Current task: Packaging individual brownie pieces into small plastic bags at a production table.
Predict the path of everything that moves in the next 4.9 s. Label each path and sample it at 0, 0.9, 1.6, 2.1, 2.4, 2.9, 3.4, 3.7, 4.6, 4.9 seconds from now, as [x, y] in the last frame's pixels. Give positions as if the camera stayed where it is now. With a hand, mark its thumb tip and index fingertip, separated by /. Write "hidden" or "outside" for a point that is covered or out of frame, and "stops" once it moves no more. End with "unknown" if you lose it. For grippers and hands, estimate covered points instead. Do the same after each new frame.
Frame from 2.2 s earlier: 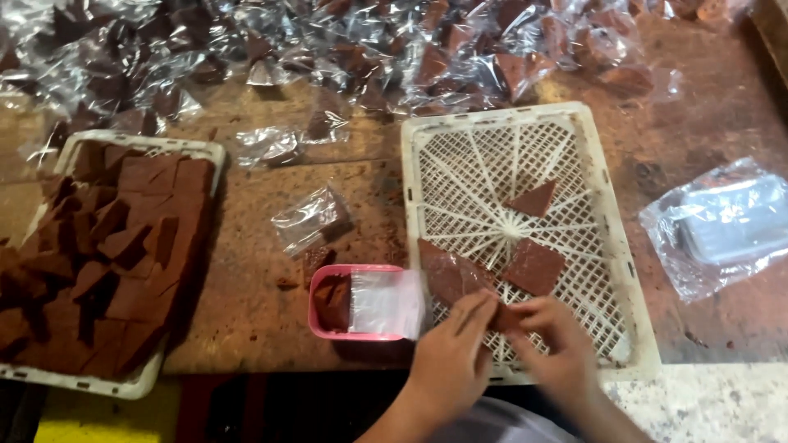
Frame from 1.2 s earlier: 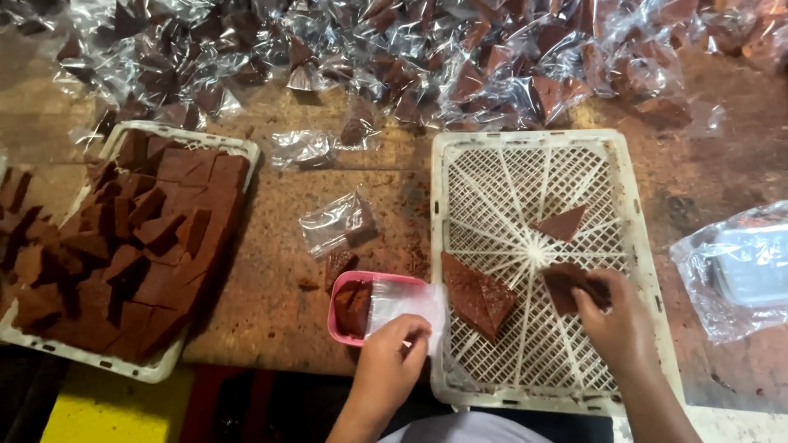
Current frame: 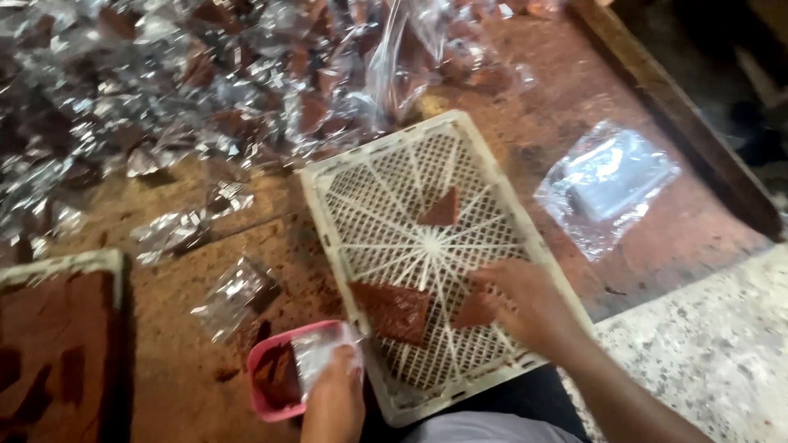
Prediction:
triangular brownie piece: [475, 309] [418, 306] [411, 342] [396, 361] [383, 338] hidden hidden hidden hidden hidden
small triangular brownie piece: [442, 209] [442, 209] [442, 209] [442, 209] [442, 209] [440, 214] [450, 279] [414, 335] [413, 327] [399, 337]
small clear plastic bag: [330, 348] [404, 367] [342, 328] [338, 334] [368, 324] hidden hidden hidden hidden hidden
small clear plastic bag: hidden hidden hidden hidden hidden [336, 353] [333, 353] [340, 348] [353, 343] [350, 333]
left hand: [360, 368]/[357, 359] [460, 389]/[471, 355] [389, 365]/[373, 326] [379, 380]/[361, 332] [407, 394]/[402, 351] [371, 377]/[366, 374] [363, 368]/[364, 360] [378, 376]/[368, 332] [383, 381]/[367, 338] [386, 383]/[371, 338]
right hand: [480, 297]/[472, 285] [419, 336]/[432, 310] [433, 340]/[443, 334] [411, 363]/[418, 353] [403, 355]/[408, 353] [424, 223]/[421, 184] [453, 302]/[452, 289] [421, 356]/[424, 349] [404, 364]/[403, 348] [405, 382]/[387, 374]

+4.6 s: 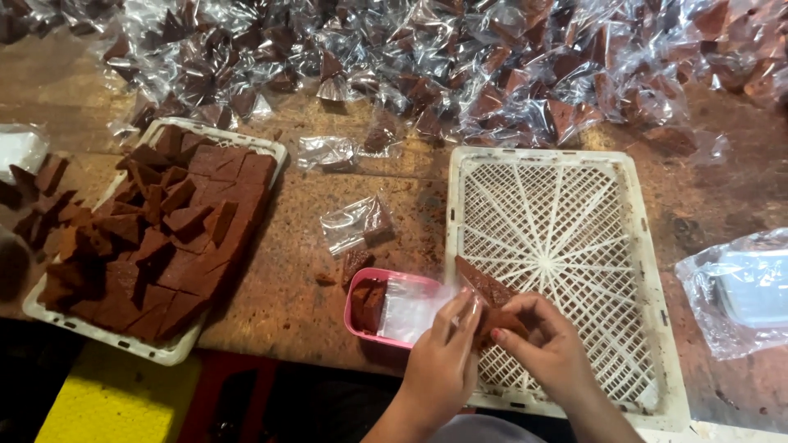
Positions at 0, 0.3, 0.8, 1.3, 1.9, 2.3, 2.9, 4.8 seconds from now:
white tray full of brownies: [164, 240] [164, 240] [164, 240] [164, 240] [164, 240] [164, 240] [164, 240] [181, 230]
small triangular brownie piece: [499, 324] [482, 325] hidden hidden hidden hidden hidden hidden
triangular brownie piece: [497, 293] [497, 293] [497, 293] [498, 296] [484, 315] hidden hidden hidden
triangular brownie piece: [470, 274] [470, 274] [470, 274] [470, 274] [470, 274] [470, 274] [482, 311] hidden
small clear plastic bag: hidden hidden [425, 307] [434, 311] [464, 304] hidden hidden hidden
small clear plastic bag: hidden hidden hidden hidden hidden [430, 309] [455, 305] hidden
left hand: [472, 347]/[479, 302] [478, 348]/[484, 304] [447, 338]/[440, 329] [436, 328]/[449, 299] [480, 360]/[494, 316] [457, 338]/[451, 337] [461, 335]/[469, 294] [177, 358]/[179, 349]
right hand: [495, 343]/[502, 329] [485, 360]/[470, 347] [556, 282]/[551, 256] [517, 318]/[513, 300] [491, 346]/[483, 315] [477, 264]/[494, 230] [497, 355]/[488, 325] [528, 276]/[512, 197]

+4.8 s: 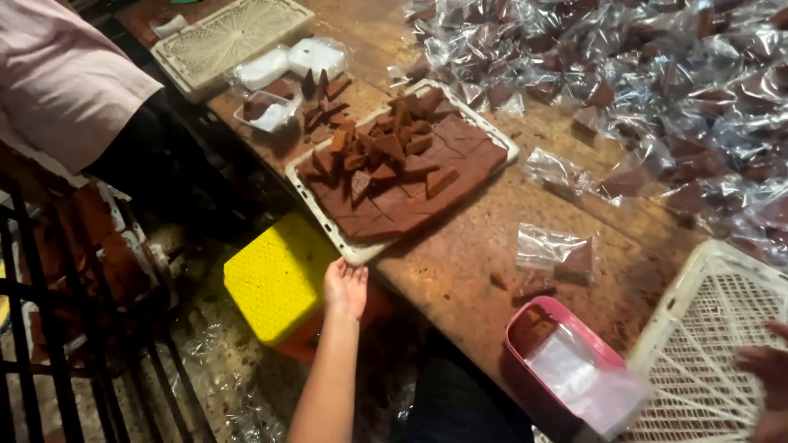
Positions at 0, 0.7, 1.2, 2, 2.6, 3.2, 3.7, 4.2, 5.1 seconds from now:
white tray full of brownies: [401, 170] [433, 242] [505, 288] outside outside stops
small clear plastic bag: hidden hidden hidden hidden [600, 387] [602, 373] [601, 366] outside hidden
triangular brownie piece: hidden hidden hidden hidden hidden hidden [462, 174] [462, 174] [566, 155]
left hand: [343, 260]/[347, 255] [399, 341]/[409, 330] [387, 293]/[390, 302] [613, 433]/[615, 398] [575, 386]/[577, 386] [594, 391]/[587, 389] [594, 399]/[632, 382] [524, 233]/[549, 214] [549, 180]/[541, 154]
right hand: [754, 420]/[775, 326] [489, 334]/[491, 316] [595, 394]/[582, 356] outside outside outside outside outside outside/[678, 441]

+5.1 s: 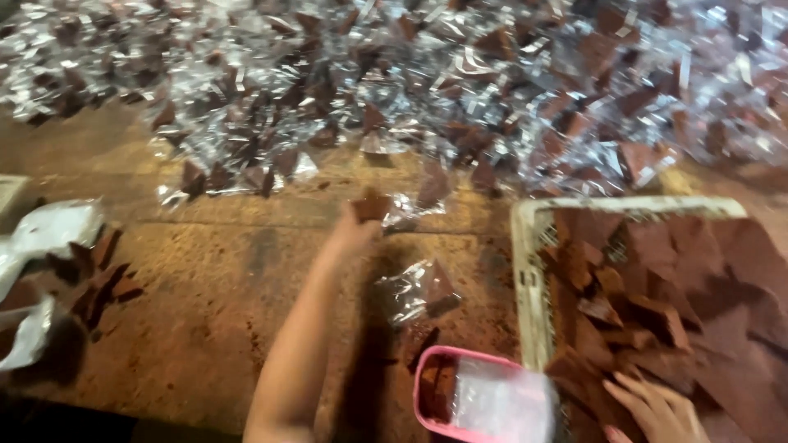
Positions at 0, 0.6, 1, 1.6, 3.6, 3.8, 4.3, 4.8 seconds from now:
triangular brownie piece: hidden hidden hidden hidden [646, 403] [644, 407] [628, 430] [566, 433]
small clear plastic bag: hidden hidden hidden hidden [507, 418] [507, 418] [512, 402] [543, 417]
left hand: [376, 230]/[356, 205] outside/[428, 431] unknown
right hand: [617, 416]/[610, 380] [630, 426]/[620, 386] [686, 335]/[686, 308] [693, 418]/[697, 381] [664, 420]/[651, 392] [658, 431]/[648, 404] outside/[616, 420] outside

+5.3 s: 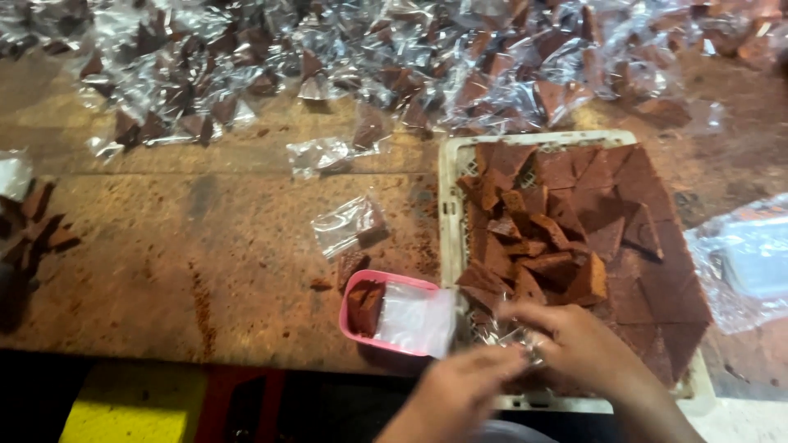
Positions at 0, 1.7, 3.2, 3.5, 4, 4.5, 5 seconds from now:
small clear plastic bag: hidden hidden [466, 294] [541, 304] hidden hidden hidden
triangular brownie piece: hidden hidden [485, 336] [538, 319] hidden hidden hidden
triangular brownie piece: hidden hidden [598, 315] [596, 302] [594, 286] [490, 306] hidden
small clear plastic bag: hidden hidden hidden hidden [417, 317] [484, 288] hidden
left hand: [489, 374]/[513, 352] [441, 309]/[447, 297] [469, 348]/[479, 301] [477, 346]/[483, 318] [426, 339]/[429, 336] [494, 369]/[526, 330] [434, 347]/[428, 346]
right hand: [516, 331]/[502, 307] [531, 289]/[529, 283] [501, 359]/[476, 337] [562, 308]/[533, 273] [605, 302]/[595, 279] [521, 337]/[513, 294] [515, 327]/[500, 297]

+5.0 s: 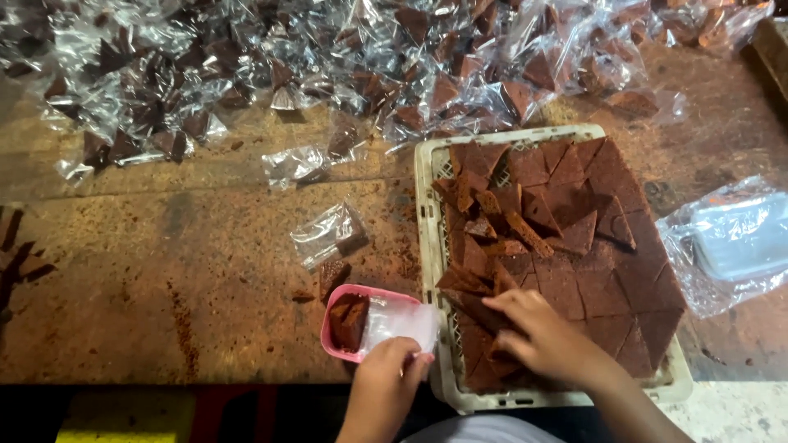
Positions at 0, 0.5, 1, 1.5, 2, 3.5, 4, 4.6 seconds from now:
triangular brownie piece: [486, 315] [472, 353] [482, 341] [574, 291] hidden hidden hidden hidden
small clear plastic bag: [404, 327] [406, 304] [432, 304] [542, 292] hidden hidden hidden hidden
triangular brownie piece: hidden hidden hidden hidden hidden [518, 312] [491, 339] hidden
left hand: [422, 356]/[417, 356] [433, 352]/[433, 297] [466, 357]/[460, 305] [395, 315]/[381, 300] [438, 367]/[432, 360] [387, 341]/[374, 311] [483, 331]/[501, 329] [430, 353]/[424, 339]
right hand: [501, 332]/[485, 301] [475, 375]/[466, 342] [483, 364]/[497, 351] [593, 309]/[584, 287] [497, 364]/[497, 382] [535, 320]/[526, 313] [497, 357]/[484, 331] [461, 344]/[458, 305]

